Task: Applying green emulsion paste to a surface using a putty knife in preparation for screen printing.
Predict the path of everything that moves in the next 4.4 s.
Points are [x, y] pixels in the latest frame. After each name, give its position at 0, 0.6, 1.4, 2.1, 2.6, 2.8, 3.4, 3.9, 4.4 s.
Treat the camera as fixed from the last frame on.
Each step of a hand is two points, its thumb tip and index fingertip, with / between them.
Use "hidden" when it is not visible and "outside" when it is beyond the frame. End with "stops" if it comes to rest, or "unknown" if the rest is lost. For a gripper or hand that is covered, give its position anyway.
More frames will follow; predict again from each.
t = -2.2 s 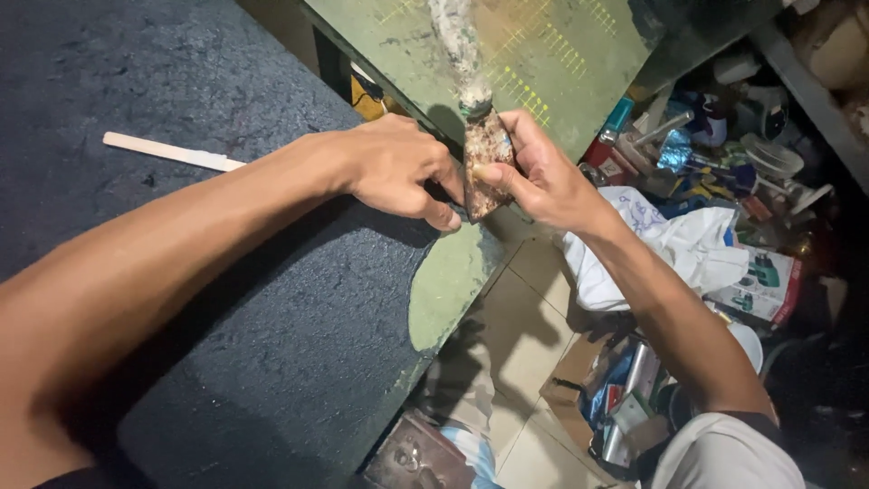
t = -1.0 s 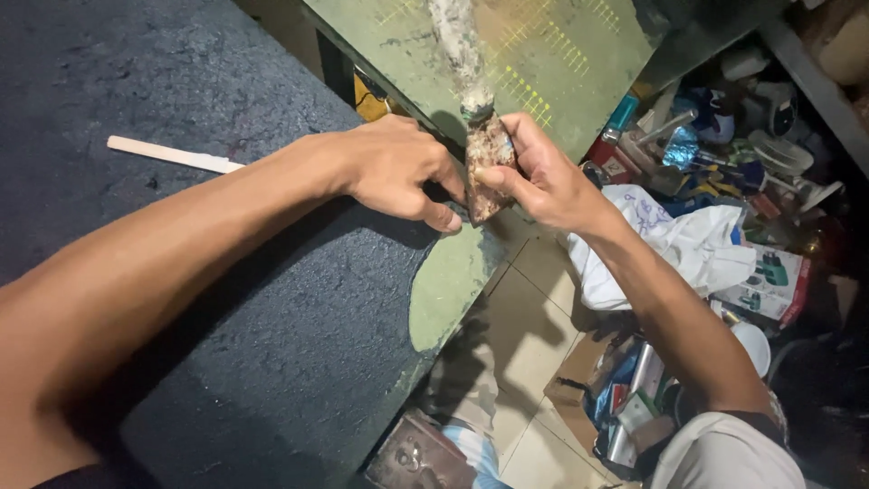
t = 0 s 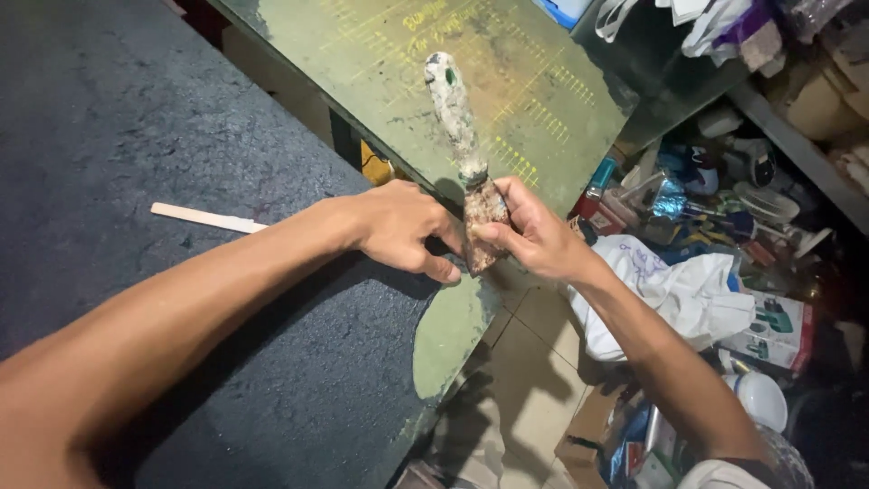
paint-crusted putty knife with white handle: [471, 171] [474, 176] [469, 182] [476, 174] [474, 177] [477, 180] [478, 183] stops
right hand: [482, 229]/[479, 202] [481, 240]/[474, 210] [488, 238]/[479, 214] [478, 240]/[476, 209] [482, 241]/[476, 214] [485, 244]/[480, 220] [482, 248]/[478, 220] stops

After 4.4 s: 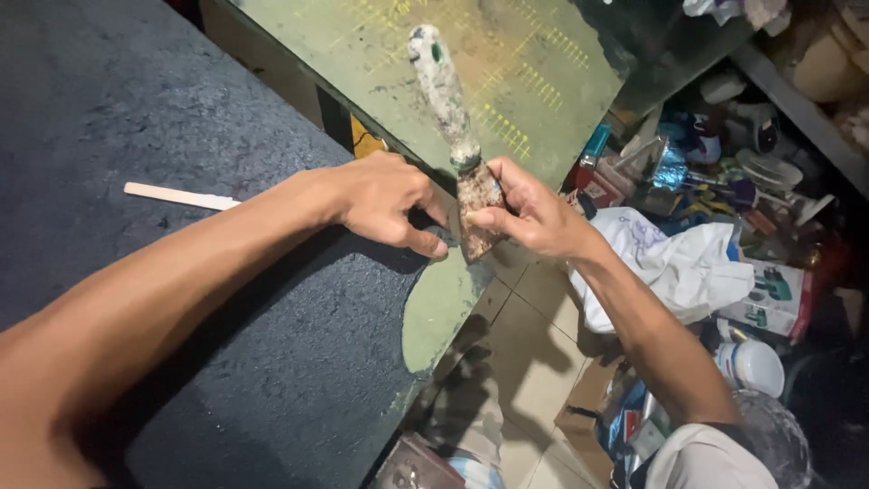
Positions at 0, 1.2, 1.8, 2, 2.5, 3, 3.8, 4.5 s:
paint-crusted putty knife with white handle: [466, 153] [488, 132] stops
left hand: [448, 252]/[448, 233] [455, 242]/[436, 239] [454, 236]/[408, 239] [456, 230]/[407, 239] [457, 230]/[399, 237] [456, 227]/[405, 238] stops
right hand: [472, 224]/[467, 194] [503, 169]/[516, 139] [467, 243]/[469, 250] [470, 242]/[477, 258] [470, 250]/[474, 258] [480, 257]/[478, 251] [487, 258]/[479, 261] [498, 239]/[479, 255]

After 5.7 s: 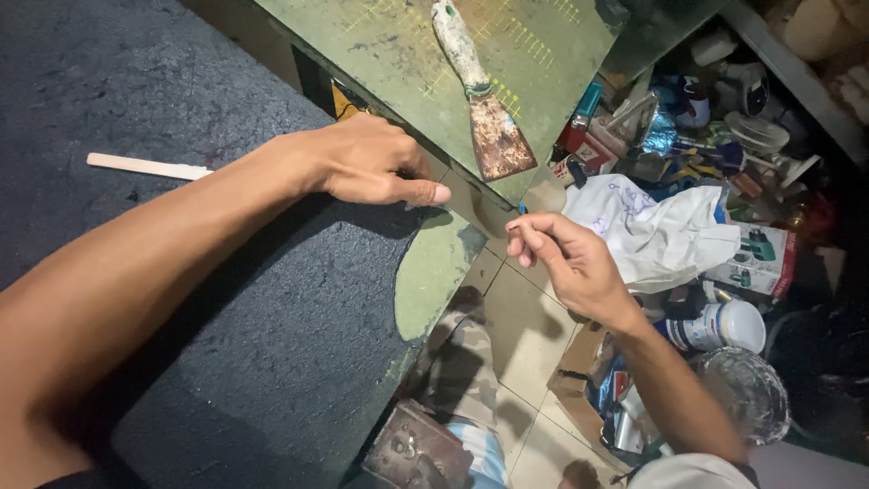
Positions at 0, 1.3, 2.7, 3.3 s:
paint-crusted putty knife with white handle: [477, 88] [475, 87] [444, 113] [451, 114]
left hand: [446, 193]/[397, 205] [442, 230]/[437, 188] [458, 154]/[420, 187] [458, 187]/[442, 183]
right hand: [528, 234]/[508, 233] [476, 145]/[514, 127] [468, 194]/[463, 155] [470, 198]/[464, 146]

